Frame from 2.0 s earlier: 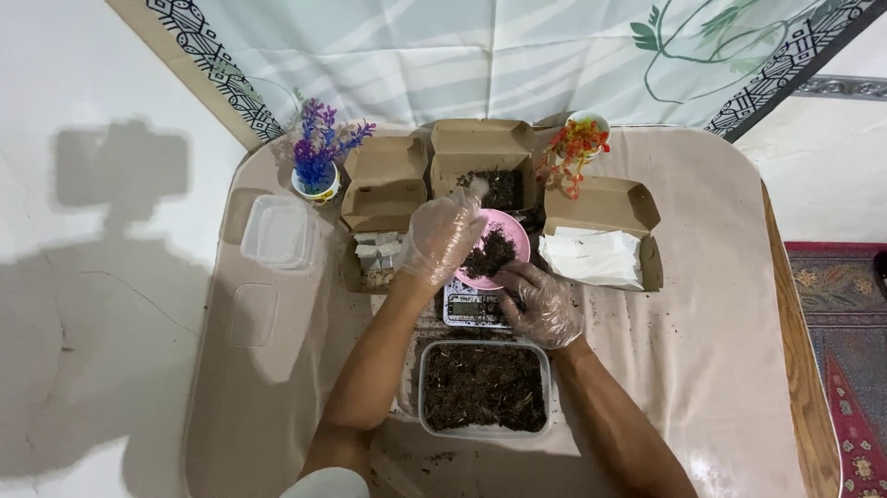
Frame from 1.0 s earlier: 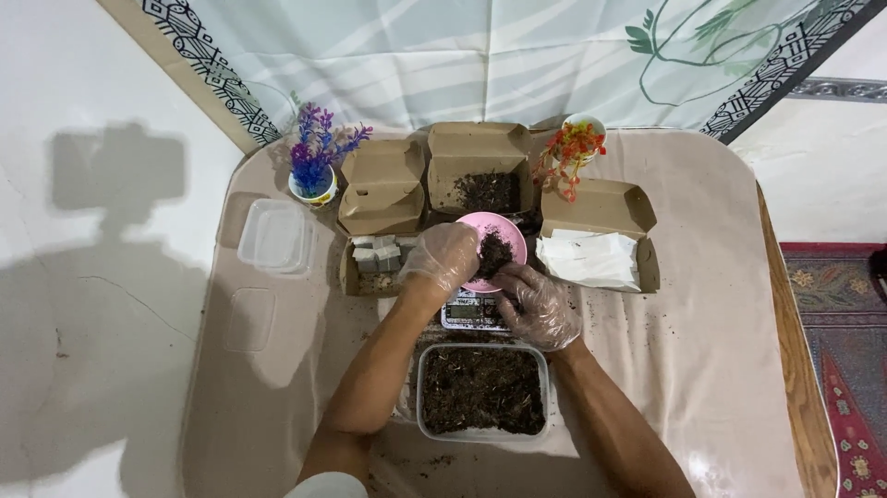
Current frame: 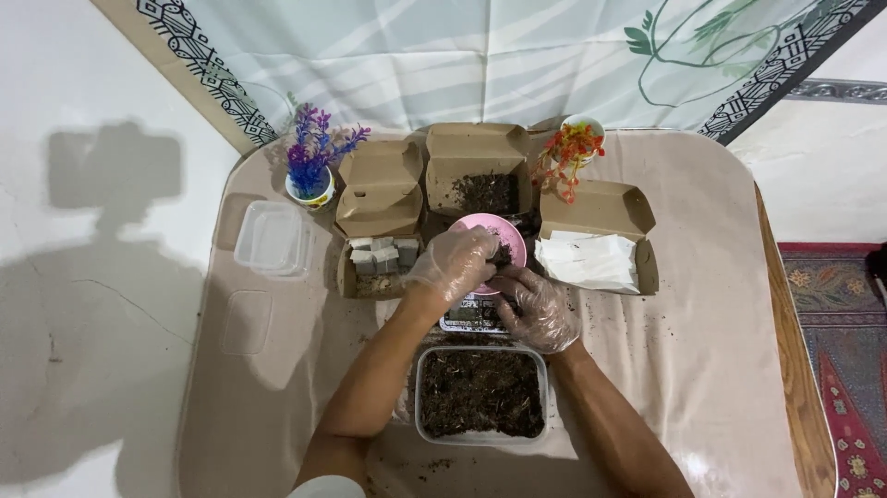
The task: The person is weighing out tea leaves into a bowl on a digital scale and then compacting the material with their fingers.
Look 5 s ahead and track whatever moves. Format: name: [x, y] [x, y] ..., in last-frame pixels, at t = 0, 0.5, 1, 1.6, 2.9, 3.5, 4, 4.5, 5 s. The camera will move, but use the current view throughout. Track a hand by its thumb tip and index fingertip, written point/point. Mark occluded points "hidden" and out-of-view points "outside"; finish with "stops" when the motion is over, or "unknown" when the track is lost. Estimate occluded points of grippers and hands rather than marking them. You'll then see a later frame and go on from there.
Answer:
left hand: [488, 271]/[481, 256] [495, 254]/[486, 259] [486, 256]/[481, 261] [487, 264]/[484, 258] [489, 262]/[494, 242] [492, 262]/[484, 261] [488, 256]/[483, 259] [489, 262]/[481, 254] [492, 267]/[478, 267]

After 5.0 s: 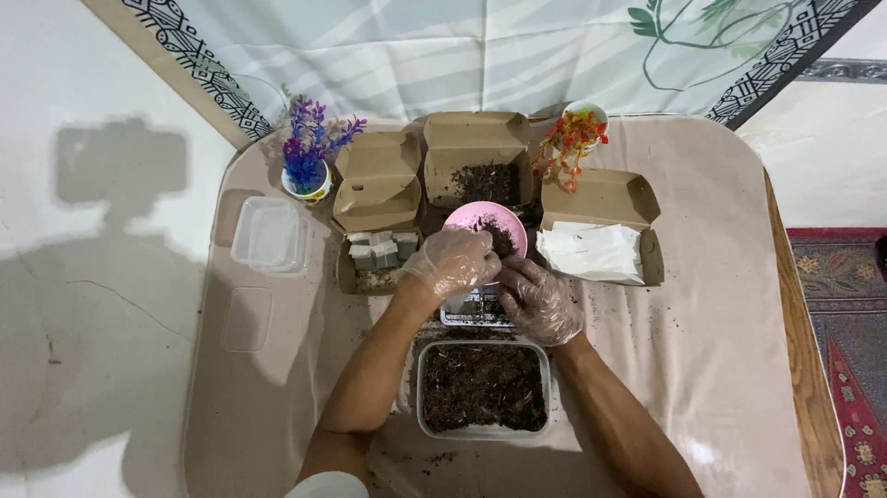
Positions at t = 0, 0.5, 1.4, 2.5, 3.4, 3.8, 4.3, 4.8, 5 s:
left hand: [493, 261]/[478, 261] [492, 211]/[481, 191] [490, 241]/[480, 239] [494, 245]/[486, 239] [480, 228]/[474, 225] [474, 244]/[468, 249] [468, 246]/[463, 251] [471, 192]/[459, 196] [479, 226]/[467, 238]

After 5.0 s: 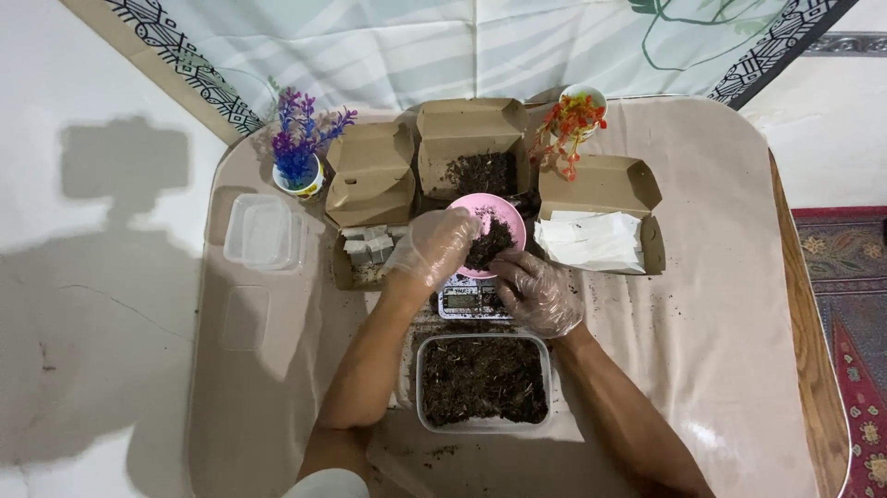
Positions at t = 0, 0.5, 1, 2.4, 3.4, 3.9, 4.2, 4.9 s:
left hand: [475, 216]/[463, 229] [470, 230]/[464, 235] [449, 227]/[449, 230] [463, 233]/[453, 236] [496, 242]/[494, 238] [489, 211]/[478, 214] [479, 207]/[472, 217] [504, 256]/[499, 255]

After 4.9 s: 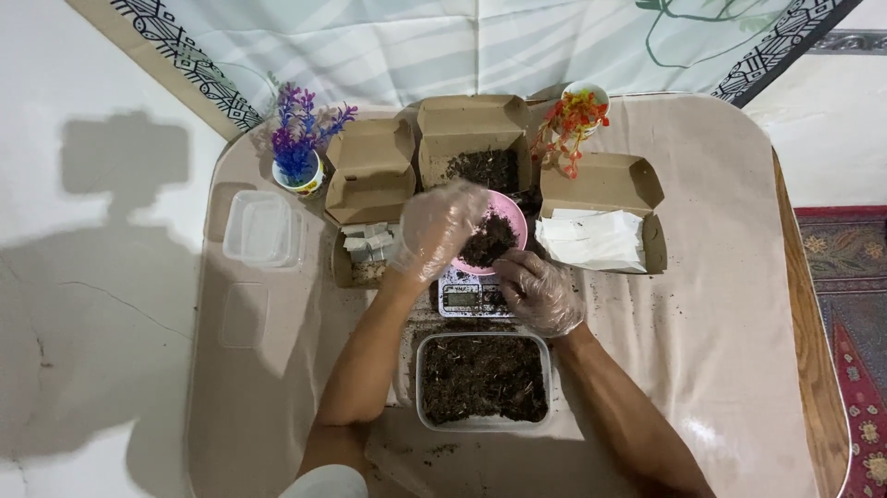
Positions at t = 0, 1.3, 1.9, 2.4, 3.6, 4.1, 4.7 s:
left hand: [504, 255]/[500, 254] [483, 188]/[481, 174] [479, 246]/[475, 242] [485, 211]/[479, 176] [490, 211]/[488, 191] [503, 232]/[499, 227] [474, 206]/[471, 203]

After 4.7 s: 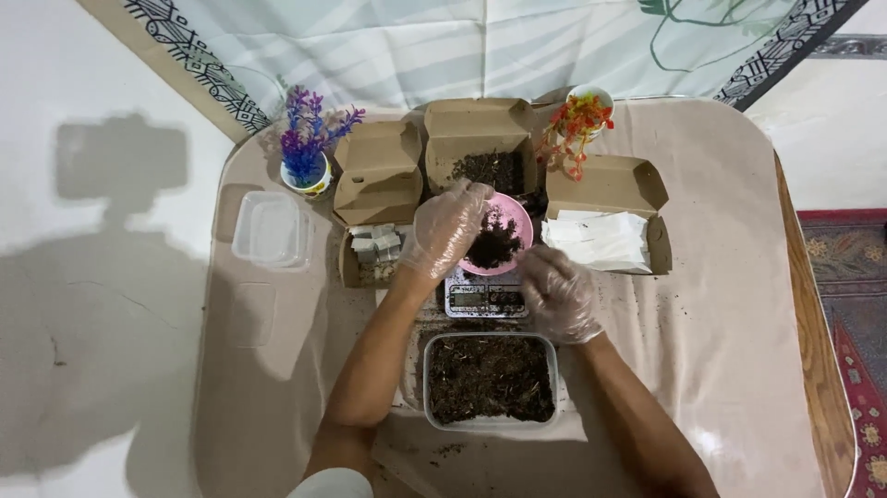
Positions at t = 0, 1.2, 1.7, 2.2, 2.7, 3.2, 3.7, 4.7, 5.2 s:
left hand: [483, 208]/[481, 205] [476, 241]/[482, 243] [487, 201]/[483, 172] [479, 259]/[480, 251] [472, 265]/[477, 250] [475, 261]/[478, 249] [475, 254]/[478, 248] [483, 257]/[480, 255] [474, 255]/[482, 249]
right hand: [519, 274]/[515, 268] [508, 238]/[522, 227] [514, 189]/[512, 172] [512, 245]/[525, 224] [504, 237]/[515, 226] [489, 266]/[507, 255] [495, 249]/[516, 244] [502, 215]/[494, 205] [485, 263]/[500, 251]

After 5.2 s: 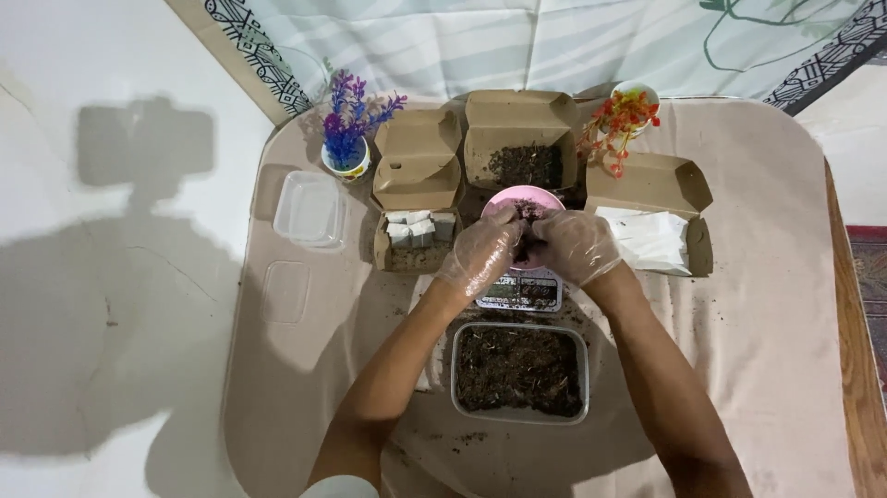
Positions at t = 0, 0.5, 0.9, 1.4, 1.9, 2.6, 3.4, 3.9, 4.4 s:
left hand: [512, 243]/[521, 238] [509, 240]/[516, 233] [518, 241]/[515, 240] [513, 241]/[513, 236] [511, 242]/[514, 242] [507, 235]/[512, 229] [521, 218]/[520, 211] [518, 220]/[515, 191] [496, 230]/[501, 223]
right hand: [522, 252]/[538, 241] [537, 215]/[542, 208] [527, 239]/[535, 222] [531, 228]/[541, 222] [533, 233]/[526, 221] [545, 227]/[538, 222] [522, 222]/[512, 201] [526, 225]/[525, 216] [513, 252]/[516, 242]

